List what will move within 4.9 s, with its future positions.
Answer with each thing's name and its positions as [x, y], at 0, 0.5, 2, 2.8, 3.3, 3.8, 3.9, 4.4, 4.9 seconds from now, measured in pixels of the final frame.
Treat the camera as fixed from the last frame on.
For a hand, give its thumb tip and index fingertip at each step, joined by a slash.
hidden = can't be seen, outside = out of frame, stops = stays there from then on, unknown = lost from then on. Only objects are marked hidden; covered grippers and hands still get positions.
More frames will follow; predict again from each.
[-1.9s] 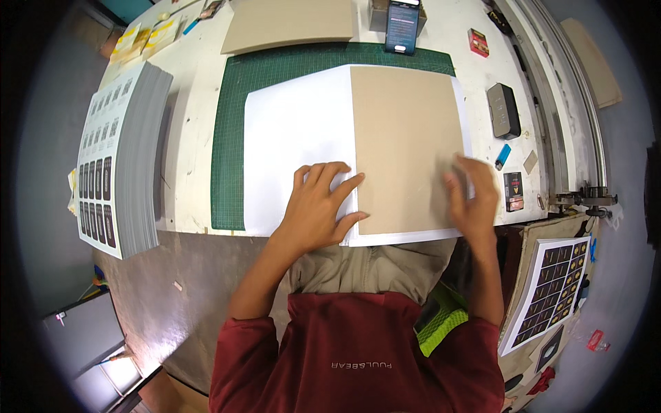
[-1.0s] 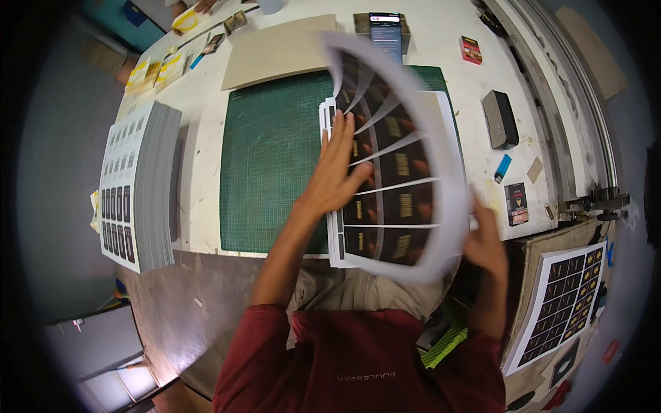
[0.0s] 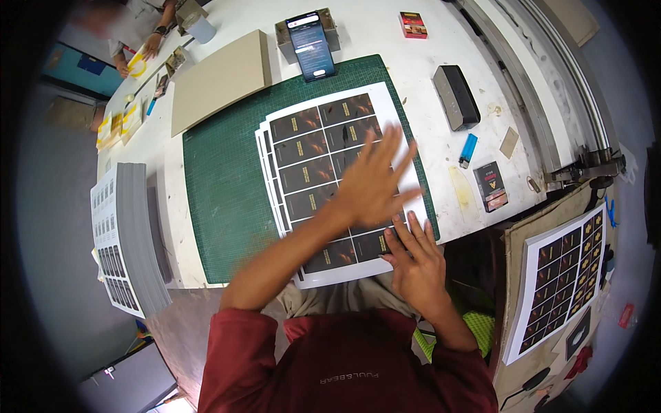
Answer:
printed label sheet with white back: [560, 281] [557, 273] hidden [558, 68] [379, 35] [249, 218] [282, 209] [281, 220] [281, 220]
tan cardboard sheet: [220, 81] [220, 81] [220, 81] [220, 81] [220, 81] [220, 81] [220, 81] [213, 87] [197, 82]
left hand: [418, 189]/[408, 135] [374, 332]/[392, 274] [540, 121]/[542, 102] [511, 71]/[502, 71] [137, 108]/[170, 63] [176, 208]/[147, 175] [204, 204]/[184, 175] [217, 218]/[190, 205] [214, 242]/[196, 225]
right hand: [388, 257]/[388, 235] [581, 285]/[587, 300] unknown

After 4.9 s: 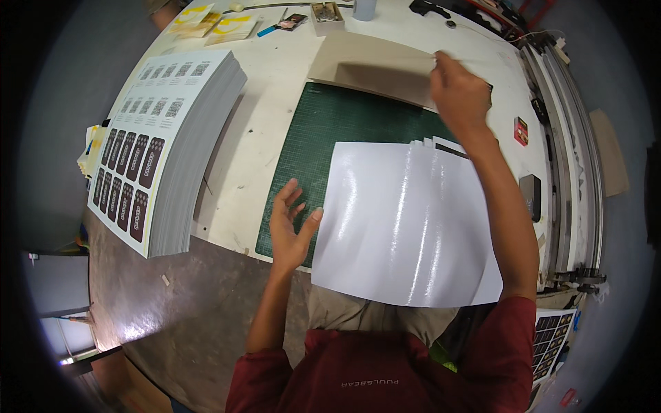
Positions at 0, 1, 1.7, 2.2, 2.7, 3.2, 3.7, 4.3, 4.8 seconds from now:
tan cardboard sheet: [398, 60] [521, 209] [512, 202] [476, 234] [472, 235] [469, 234] stops
left hand: [319, 212]/[294, 182] [465, 249]/[478, 216] [465, 242]/[479, 209] [424, 286]/[440, 244] [423, 287]/[437, 247] [422, 287]/[437, 250] stops
right hand: [440, 71]/[441, 62] [568, 212]/[570, 197] [559, 242]/[558, 219] [509, 242]/[517, 225] [504, 242]/[513, 226] stops

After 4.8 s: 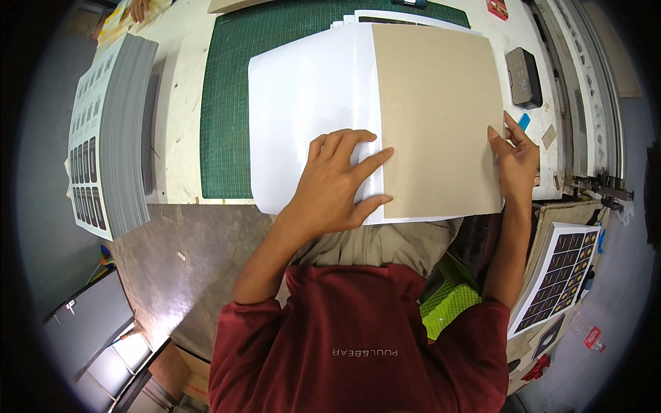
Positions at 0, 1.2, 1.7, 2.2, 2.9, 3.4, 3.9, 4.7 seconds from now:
printed label sheet with white back: [364, 119] [333, 121] [424, 109] [415, 109] [413, 117] [403, 112] stops
printed label sheet with white back: [558, 277] [558, 277] [558, 277] [558, 277] [558, 277] [558, 277] [541, 269] [538, 277]
tan cardboard sheet: [440, 122] [424, 109] hidden hidden hidden hidden hidden hidden
left hand: [383, 197]/[390, 152] [371, 145]/[328, 94] [423, 129]/[392, 54] [508, 102]/[494, 60] [327, 61]/[325, 51] [311, 94]/[310, 67] [295, 117]/[299, 89] [459, 80]/outside
right hand: [491, 131]/[501, 114] [425, 145]/[430, 130] [440, 189]/[448, 161] [431, 197]/[441, 171] [481, 78]/[463, 72] [559, 125]/[515, 87] [559, 302]/[553, 324] [553, 325]/[554, 323]

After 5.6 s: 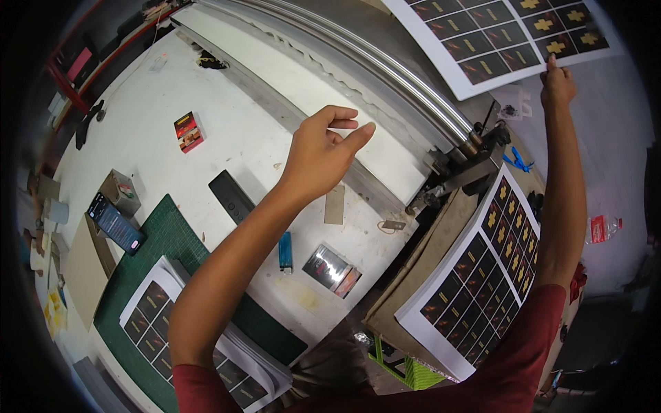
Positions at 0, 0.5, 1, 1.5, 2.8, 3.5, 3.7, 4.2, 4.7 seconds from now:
printed label sheet with white back: [506, 29] [354, 75] [184, 172] hidden [180, 363] [163, 386] stops
tan cardboard sheet: [88, 271] [88, 271] [88, 271] hidden [87, 272] [70, 313] [123, 357] [184, 364] [188, 361]
left hand: [370, 129]/[354, 119] [315, 112]/[306, 118] [90, 266]/[87, 235] unknown
right hand: [548, 53]/[551, 61] [476, 59]/[493, 74] [393, 168]/[377, 151] unknown

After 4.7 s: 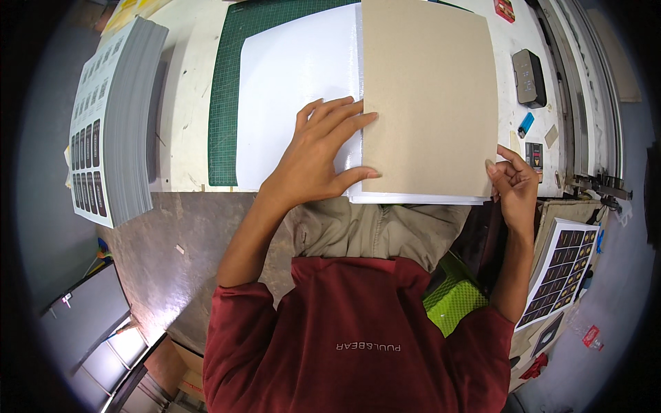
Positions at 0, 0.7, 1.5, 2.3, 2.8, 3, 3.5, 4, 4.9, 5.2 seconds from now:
printed label sheet with white back: [343, 91] [343, 91] [343, 91] [343, 91] [343, 91] [343, 91] [343, 91] [341, 77] [405, 91] [410, 83]
right hand: [488, 165]/[491, 148] [487, 165]/[492, 148] [486, 161]/[489, 145] [484, 162]/[486, 146] [483, 164]/[491, 146] [458, 142]/[470, 116] [429, 142]/[440, 116] [455, 143]/[459, 122] [439, 189]/[447, 168] [546, 242]/[557, 249]

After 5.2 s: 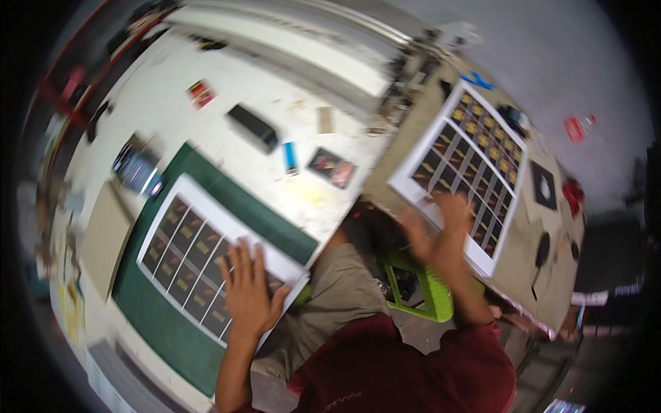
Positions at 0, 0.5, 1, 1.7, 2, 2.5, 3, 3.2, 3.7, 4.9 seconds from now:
printed label sheet with white back: [467, 170] [466, 178] [487, 186] outside outside [314, 41] [149, 174] [100, 274] [208, 288] [193, 318]
left hand: [289, 283]/[254, 245] [284, 286]/[252, 244] [283, 255]/[250, 208] [335, 76]/[320, 51] [348, 45]/[335, 47] [271, 79]/[269, 79] [69, 303]/[73, 242] [129, 402]/[88, 360] [166, 356]/[150, 342] [163, 335]/[145, 331]
right hand: [404, 217]/[424, 202] [508, 189]/[523, 195] [542, 190]/[546, 185] [533, 9]/[533, 11] outside [420, 18]/[432, 16] [311, 69]/[283, 57] [101, 92]/[65, 75] [161, 230]/[151, 219] [95, 185]/[102, 179]

